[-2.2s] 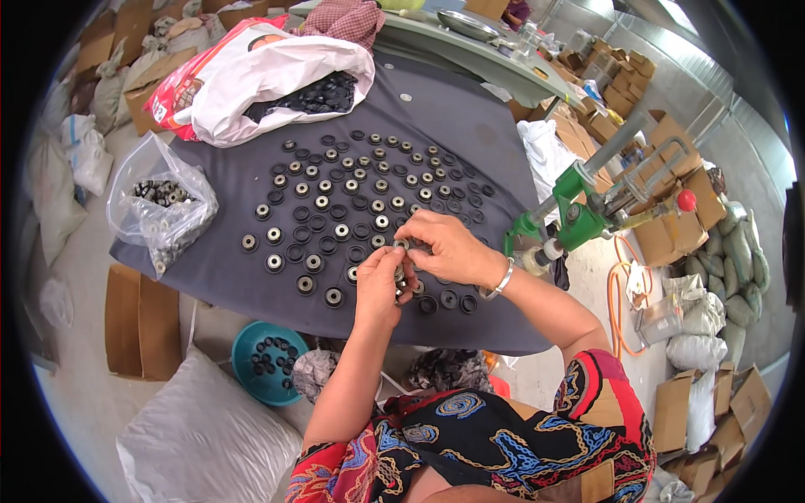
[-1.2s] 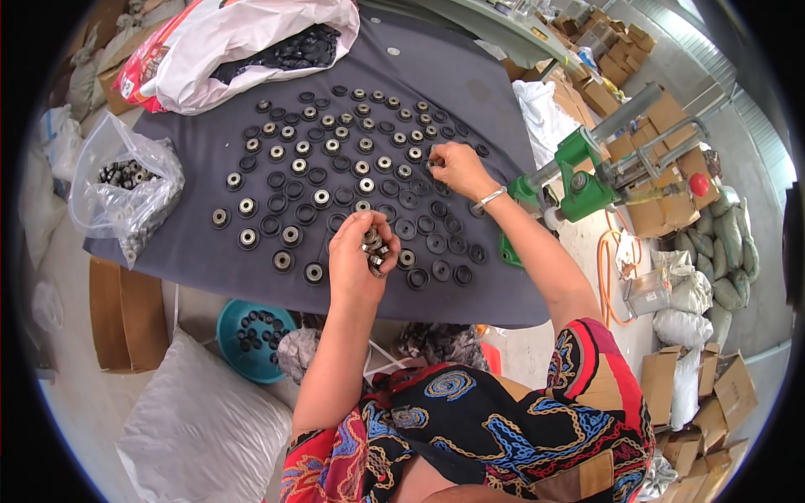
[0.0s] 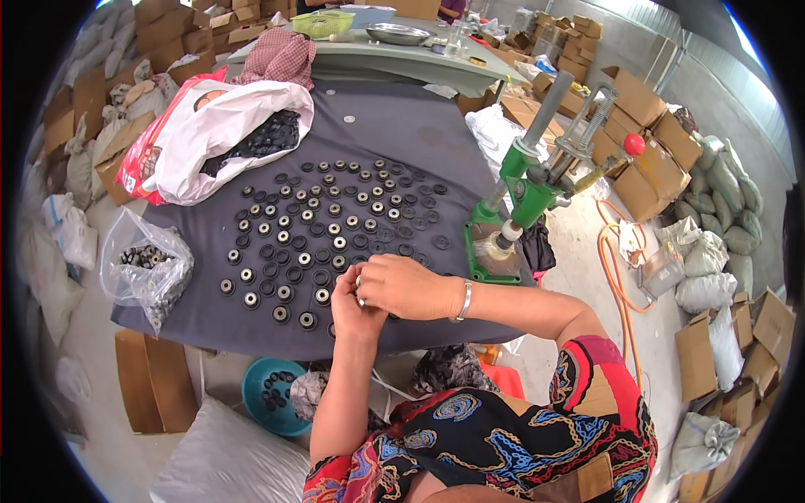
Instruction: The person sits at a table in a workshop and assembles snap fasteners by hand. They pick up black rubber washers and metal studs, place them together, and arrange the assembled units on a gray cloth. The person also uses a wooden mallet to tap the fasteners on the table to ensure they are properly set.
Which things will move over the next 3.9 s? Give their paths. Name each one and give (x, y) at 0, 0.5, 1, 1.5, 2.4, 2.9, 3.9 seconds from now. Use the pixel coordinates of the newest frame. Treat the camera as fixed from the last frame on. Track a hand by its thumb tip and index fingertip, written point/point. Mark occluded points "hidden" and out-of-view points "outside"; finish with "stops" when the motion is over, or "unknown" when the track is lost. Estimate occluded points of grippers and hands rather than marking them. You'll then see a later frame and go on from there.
handful of metal bearings: (361, 297) (368, 295) (336, 291) (339, 292) (364, 291) (372, 294) (352, 290)
small silver bearing: hidden (364, 267) (395, 219) (390, 230) stops
small silver bearing: hidden hidden hidden hidden (356, 266) (369, 269) (409, 231)
left hand: (348, 268)/(360, 266) (358, 264)/(365, 273) (321, 266)/(333, 265) (319, 270)/(334, 267) (353, 262)/(361, 271) (362, 265)/(369, 273) (341, 265)/(351, 266)
right hand: (372, 301)/(373, 296) (375, 276)/(370, 265) (398, 226)/(397, 219) (393, 235)/(392, 226) (367, 270)/(366, 262) (377, 281)/(373, 267) (413, 234)/(414, 230)

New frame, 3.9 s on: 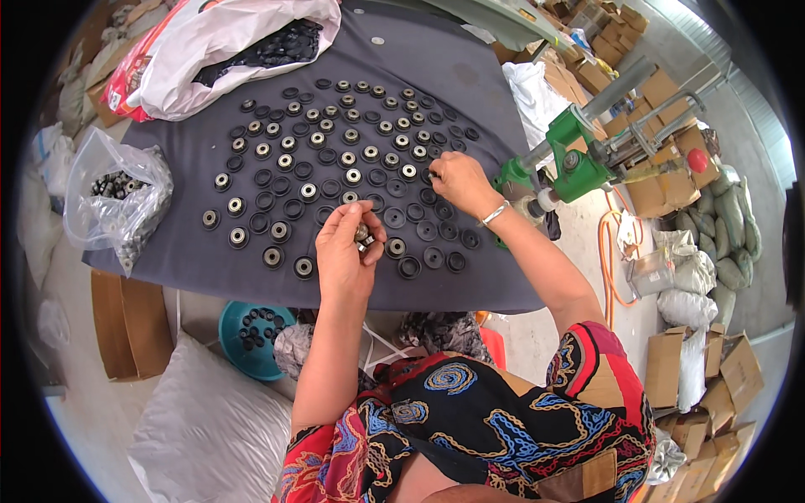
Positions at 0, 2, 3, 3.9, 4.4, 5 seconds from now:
left hand: (355, 204)/(366, 207) (365, 202)/(375, 212) (328, 205)/(345, 207) (336, 204)/(371, 199) (338, 205)/(371, 199) (339, 201)/(348, 192)
right hand: (435, 178)/(436, 173) (400, 201)/(395, 184) (402, 192)/(406, 185) (368, 257)/(364, 242) (374, 260)/(361, 244) (434, 212)/(430, 198)

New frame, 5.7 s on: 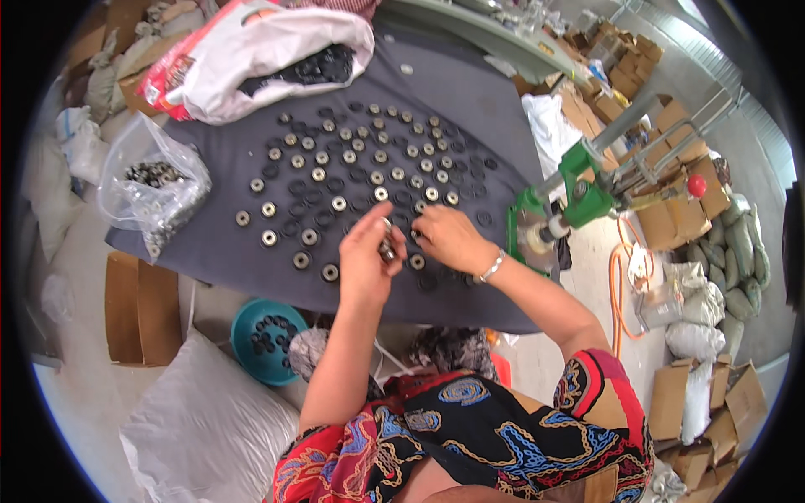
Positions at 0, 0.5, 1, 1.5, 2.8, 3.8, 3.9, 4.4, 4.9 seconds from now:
handful of metal bearings: (386, 249) (423, 262) (387, 244) (385, 241) hidden (390, 244) (395, 244) stops
small silver bearing: hidden (423, 232) (444, 224) (443, 244) hidden (446, 248) stops
small silver bearing: hidden hidden hidden hidden hidden (470, 257) (460, 267) (449, 274) (446, 269)
left hand: (380, 222)/(387, 206) (426, 228)/(431, 205) (378, 215)/(393, 203) (374, 216)/(387, 208) (399, 222)/(415, 214) (387, 219)/(394, 213) (391, 220)/(398, 213) stops
right hand: (422, 239)/(421, 229) (435, 239)/(424, 226) (450, 235)/(446, 225) (450, 250)/(447, 242) (416, 264)/(416, 256) (476, 264)/(474, 251) (466, 275)/(464, 260) (453, 281)/(454, 269) (451, 279)/(452, 265)

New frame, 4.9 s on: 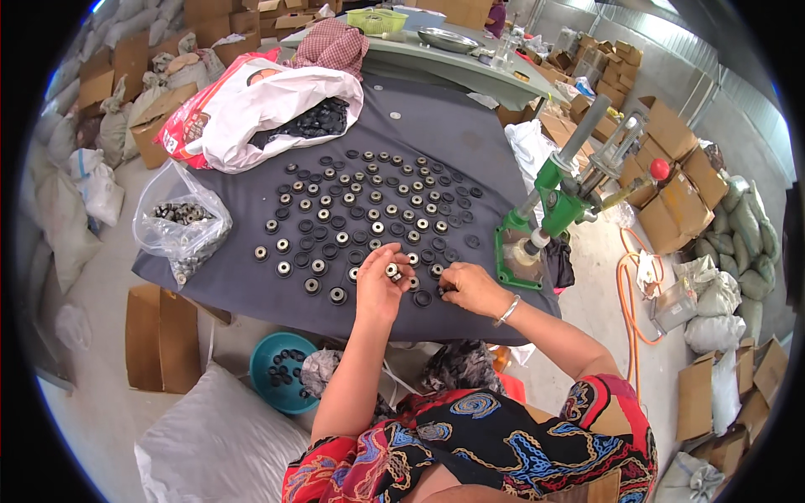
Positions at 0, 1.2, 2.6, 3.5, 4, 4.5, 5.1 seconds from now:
handful of metal bearings: (394, 272) (410, 281) hidden hidden hidden hidden hidden
small silver bearing: hidden (451, 242) (458, 270) stops
small silver bearing: hidden hidden hidden (426, 267) (460, 250) stops
left hand: (389, 251)/(397, 246) (395, 250)/(410, 245) (397, 252)/(417, 247) (416, 261)/(424, 263) (396, 253)/(405, 252) (391, 256)/(402, 254) (287, 257)/(298, 249)
right hand: (447, 298)/(447, 286) (454, 249)/(456, 240) (424, 291)/(420, 285) (435, 272)/(432, 256) (463, 255)/(460, 246) (457, 256)/(454, 247) (499, 289)/(502, 290)

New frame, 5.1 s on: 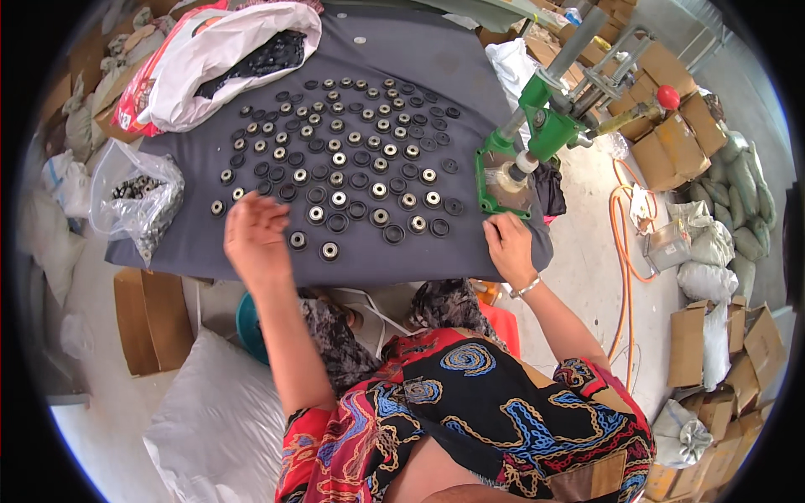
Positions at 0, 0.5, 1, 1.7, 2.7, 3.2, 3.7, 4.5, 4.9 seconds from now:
handful of metal bearings: hidden hidden hidden hidden (164, 186) (134, 183) (179, 211) (403, 209) (398, 214)
left hand: (243, 210)/(254, 199) (247, 339)/(252, 336) (148, 206)/(146, 200) (174, 184)/(169, 176) (163, 175)/(163, 171) (118, 176)/(124, 172) (155, 193)/(164, 194) (387, 178)/(398, 186) (383, 179)/(394, 188)
right hand: (487, 224)/(490, 224) (507, 238)/(510, 239) (504, 240)/(509, 242) (492, 245)/(497, 245) (494, 244)/(499, 245) (495, 243)/(500, 244) (494, 239)/(497, 238) (431, 210)/(422, 207) (438, 209)/(427, 217)

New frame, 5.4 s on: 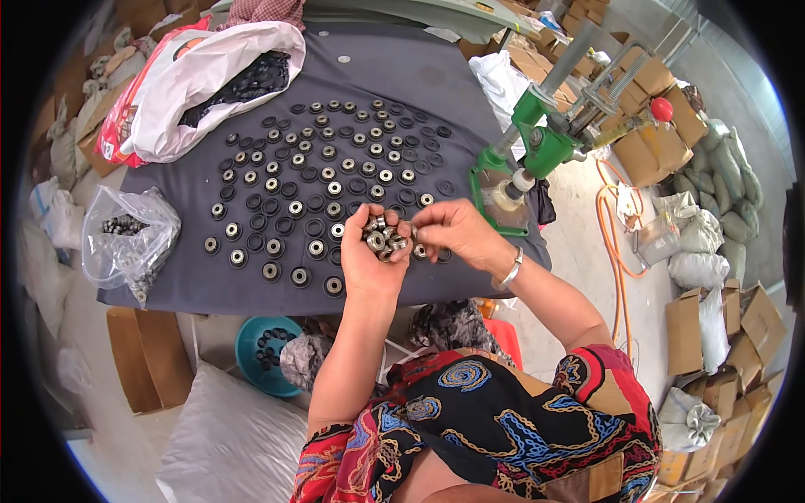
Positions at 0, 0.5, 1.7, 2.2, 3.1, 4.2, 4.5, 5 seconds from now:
handful of metal bearings: (382, 236) (362, 228) (359, 229) (355, 229) (364, 229) (363, 228) (371, 225) (377, 231)
small silver bearing: (414, 233) (413, 149) (396, 147) stops
small silver bearing: hidden hidden hidden (349, 214) (424, 113) (416, 112) stops
left hand: (360, 205)/(373, 212) (337, 203)/(351, 203) (331, 209)/(345, 208) (332, 206)/(348, 206) (337, 205)/(351, 205) (339, 204)/(357, 200) (349, 202)/(363, 198) (352, 200)/(367, 202)
right hand: (419, 227)/(412, 225) (417, 154)/(416, 146) (380, 201)/(370, 186) (364, 224)/(354, 209) (428, 119)/(429, 114) (404, 126)/(405, 121) (370, 216)/(362, 200) (374, 219)/(368, 209)

